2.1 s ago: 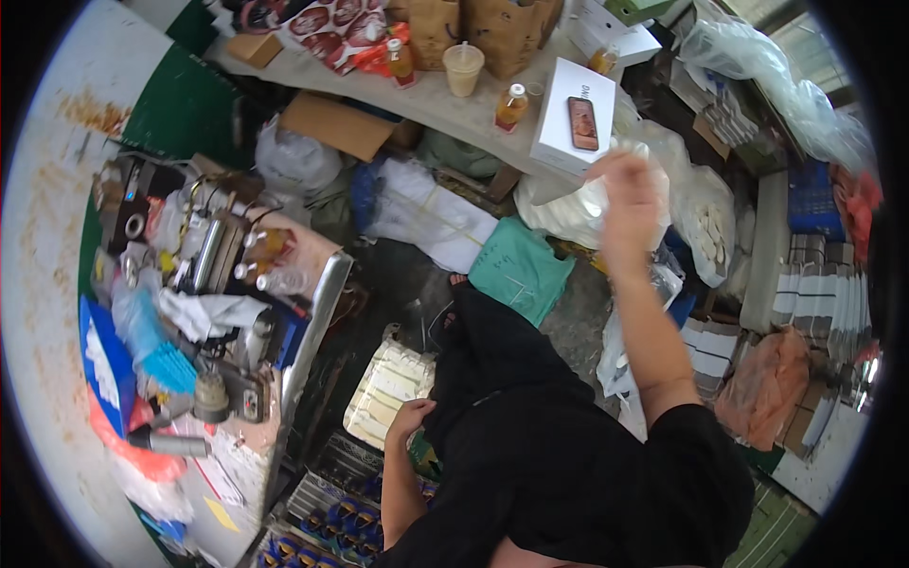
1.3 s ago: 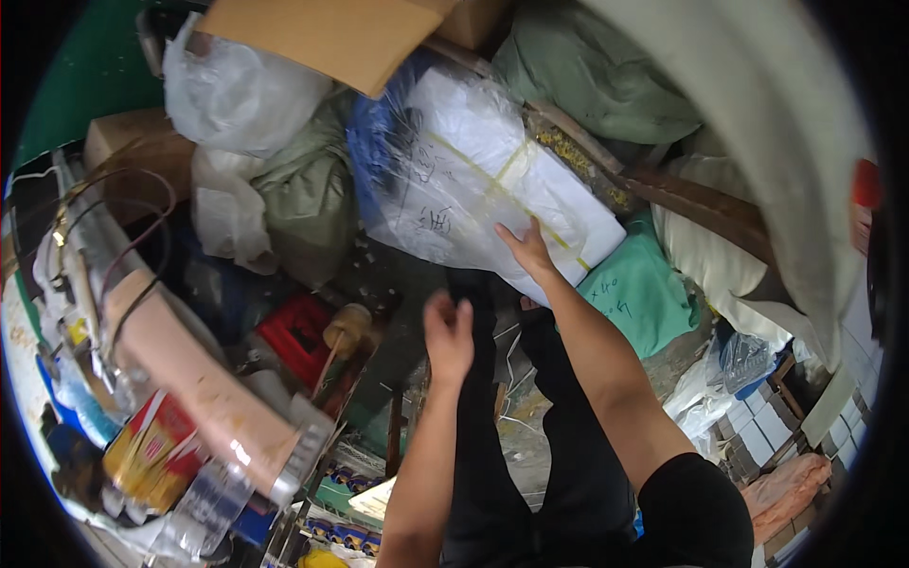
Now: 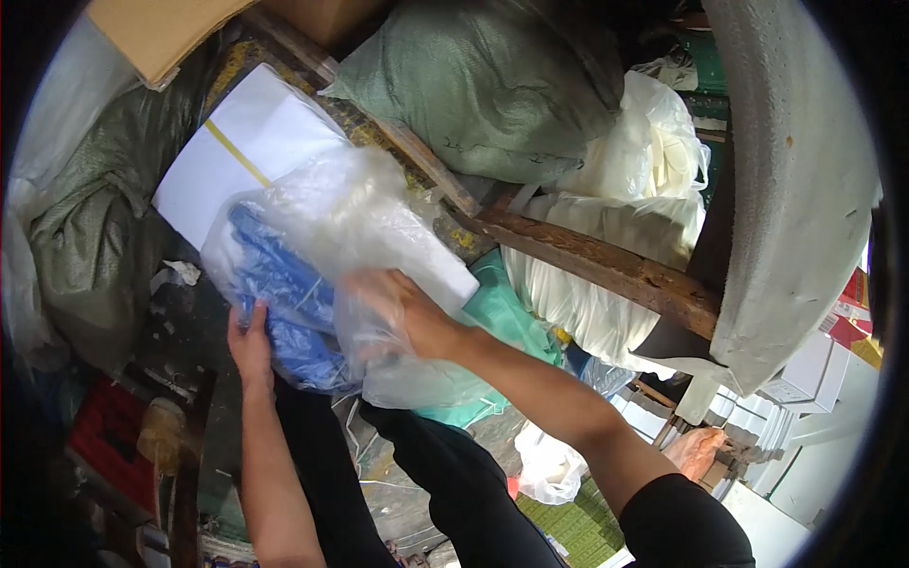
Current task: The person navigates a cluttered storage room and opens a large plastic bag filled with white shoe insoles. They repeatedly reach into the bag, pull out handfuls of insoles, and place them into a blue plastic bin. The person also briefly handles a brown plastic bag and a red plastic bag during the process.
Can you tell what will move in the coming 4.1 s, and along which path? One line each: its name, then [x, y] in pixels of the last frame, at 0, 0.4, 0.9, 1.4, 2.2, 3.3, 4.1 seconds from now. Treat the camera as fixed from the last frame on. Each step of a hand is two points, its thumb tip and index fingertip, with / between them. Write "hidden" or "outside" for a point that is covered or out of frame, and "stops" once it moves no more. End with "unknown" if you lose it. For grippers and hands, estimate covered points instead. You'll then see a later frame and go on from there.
clear plastic bag with blue items: [330, 277] [333, 295] [336, 283] [372, 268] [220, 204] stops
left hand: [260, 301]/[247, 296] [265, 307]/[264, 306] [297, 304]/[316, 299] [315, 327]/[340, 325] [385, 566]/[366, 548] [264, 548]/[248, 497] [217, 556]/[209, 541]
right hand: [362, 326]/[355, 281] [373, 288]/[376, 266] [333, 312]/[346, 242] [411, 261]/[388, 249] [541, 478]/[546, 460] unknown

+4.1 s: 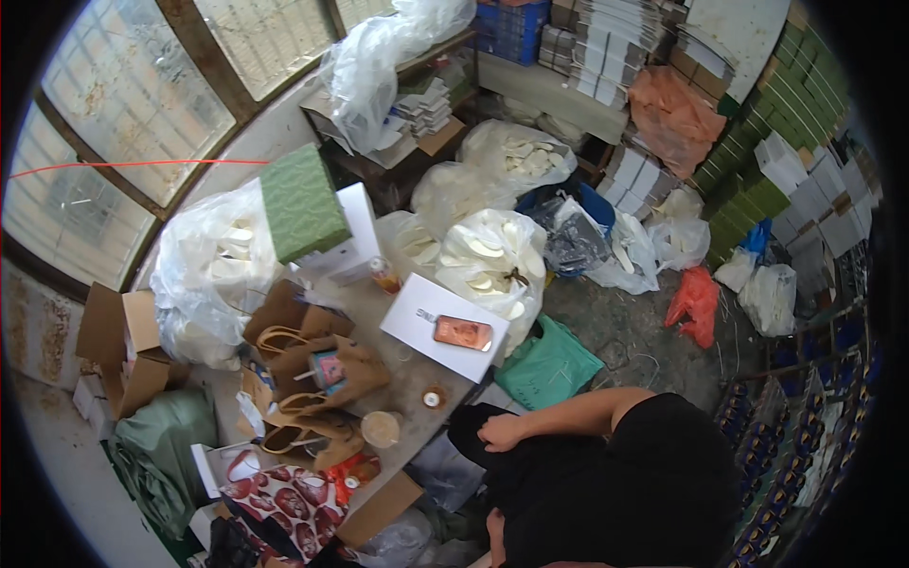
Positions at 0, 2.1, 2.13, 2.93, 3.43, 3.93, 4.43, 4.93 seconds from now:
left hand: [500, 505]/[503, 506] [615, 248]/[605, 261] [614, 244]/[604, 258] [550, 279]/[554, 287] [557, 261]/[561, 269] [571, 250]/[570, 262] [579, 249]/[579, 261] [414, 227]/[409, 229]
right hand: [489, 450]/[488, 441] [671, 244]/[678, 257] [670, 242]/[677, 254] [667, 232]/[677, 244] [662, 232]/[672, 242] [658, 230]/[668, 238] [581, 208]/[579, 204] [435, 203]/[428, 190]

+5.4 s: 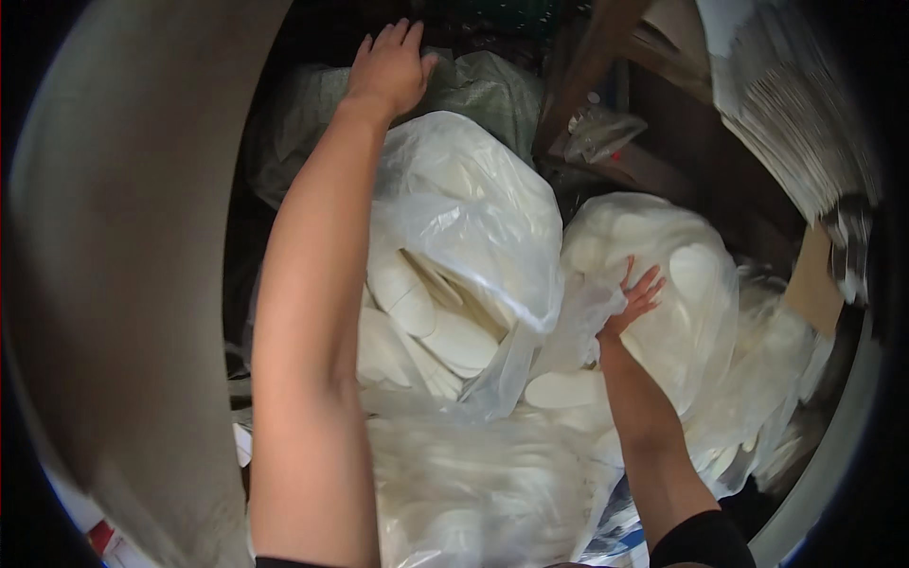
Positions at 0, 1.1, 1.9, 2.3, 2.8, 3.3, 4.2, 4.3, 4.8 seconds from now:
brown plastic bag: hidden [433, 40] [421, 78] hidden hidden outside outside outside outside
left hand: [428, 63]/[417, 28] [495, 70]/[482, 36] [513, 108]/[499, 105] outside unknown

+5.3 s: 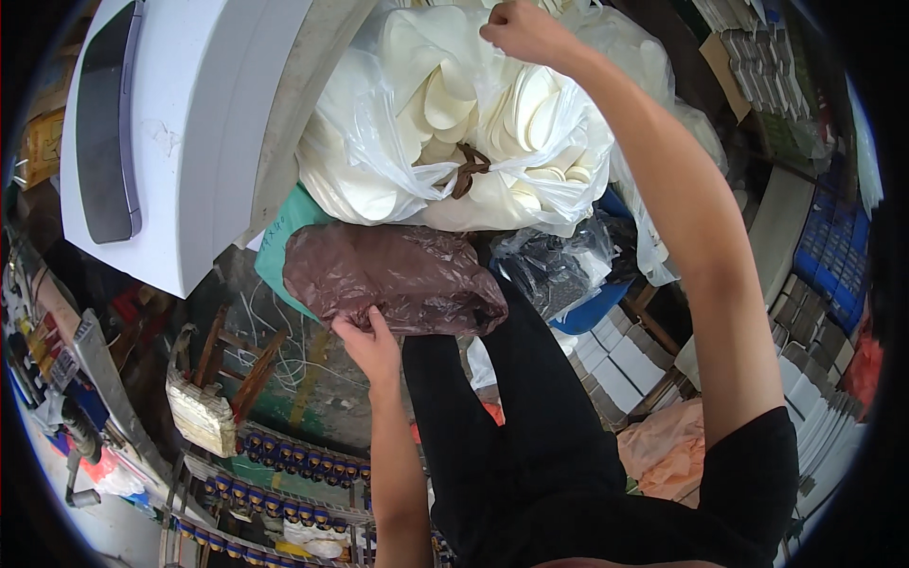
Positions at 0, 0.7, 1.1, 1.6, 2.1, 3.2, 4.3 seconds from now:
brown plastic bag: [395, 278] [430, 236] [430, 236] [430, 236] [430, 236] [402, 265] [411, 269]
large white bag of insoles: [454, 121] [448, 126] [461, 129] [471, 133] [458, 125] [452, 123] [458, 138]
left hand: [373, 306]/[354, 303] [481, 130]/[467, 130] [465, 104]/[473, 131] [480, 261]/[476, 281] [490, 151]/[482, 138] [463, 295]/[458, 283] [430, 325]/[410, 290]
right hand: [485, 40]/[492, 39] [491, 110]/[475, 105] [477, 84]/[473, 73] [431, 32]/outside [520, 213]/[512, 199] [521, 108]/[568, 96] [527, 122]/[566, 97]

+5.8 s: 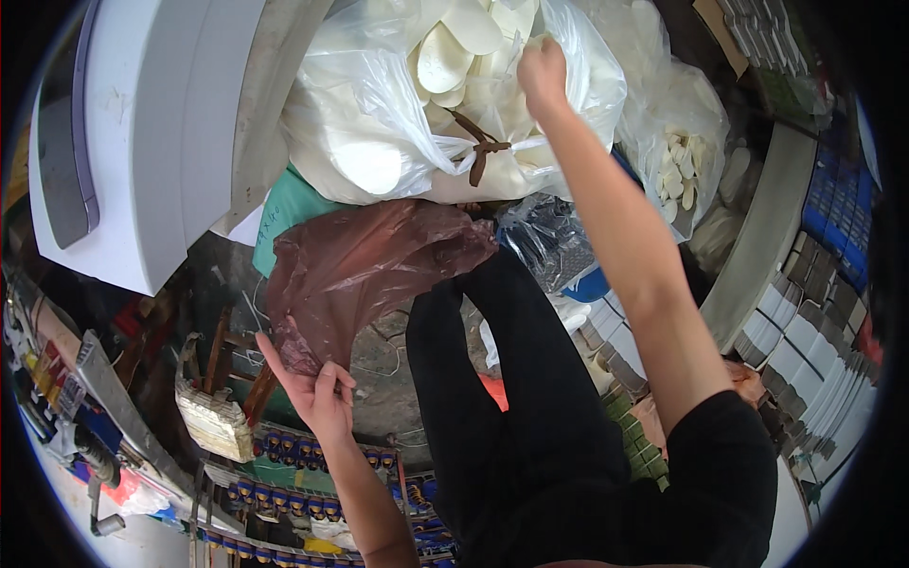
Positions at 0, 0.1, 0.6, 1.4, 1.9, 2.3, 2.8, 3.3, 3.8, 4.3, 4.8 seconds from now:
brown plastic bag: [366, 267] [370, 263] [367, 267] [347, 276] [330, 280] [351, 273] [379, 247] [374, 252] [378, 248] [350, 259] [358, 262]
stack of white insoles: [520, 78] [516, 69] [495, 76] [479, 292] [403, 282] [371, 261] [371, 261] hidden hidden hidden hidden
stack of white insoles: hidden hidden hidden hidden hidden [447, 48] [453, 48] [438, 51] [539, 162] [453, 311] [352, 273]
left hand: [331, 367]/[261, 338] [340, 366]/[271, 336] [353, 365]/[286, 332] [353, 345]/[283, 315] [349, 354]/[277, 317] [328, 361]/[262, 325] [341, 342]/[277, 302] [345, 335]/[283, 297] [346, 332]/[279, 295] [341, 333]/[264, 309] [328, 371]/[254, 337]
right hand: [521, 44]/[528, 41] [510, 29]/[512, 38] [500, 38]/[494, 46] [477, 265]/[455, 286] [378, 255]/[361, 264] [442, 168]/[441, 161] [440, 31]/[469, 25] [427, 24]/[431, 39] [565, 166]/[514, 164] [449, 306]/[428, 286] [358, 261]/[358, 263]

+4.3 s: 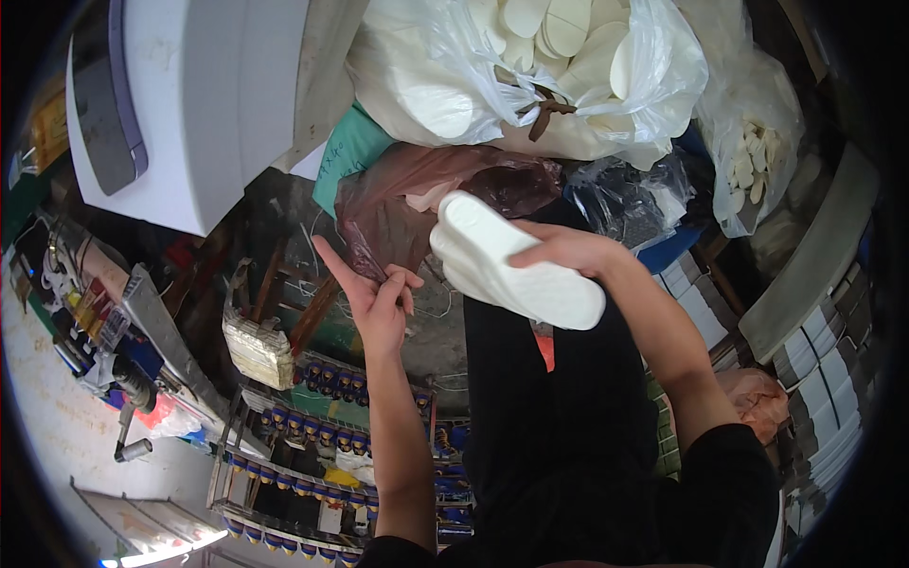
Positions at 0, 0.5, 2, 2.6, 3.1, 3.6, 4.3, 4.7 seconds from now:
brown plastic bag: [415, 199] [423, 203] [446, 192] [408, 206] [401, 215] [402, 220] [405, 224] [387, 246]
stack of white insoles: [514, 264] [415, 212] hidden hidden hidden hidden hidden hidden
few white insoles: hidden [544, 9] [523, 66] [512, 233] [497, 268] [496, 282] [478, 252] [415, 213]
left hand: [398, 272]/[321, 241] [379, 310]/[307, 269] [418, 275]/[374, 231] [409, 282]/[348, 239] [398, 289]/[330, 255] [397, 298]/[332, 257] [387, 303]/[331, 261] [342, 322]/[297, 272]
right hand: [510, 258]/[492, 234] [422, 201]/[422, 203] [519, 13]/[527, 21] [518, 268]/[525, 258] [506, 300]/[513, 287] [498, 304]/[504, 293] [453, 220]/[461, 221] [446, 193]/[457, 173]

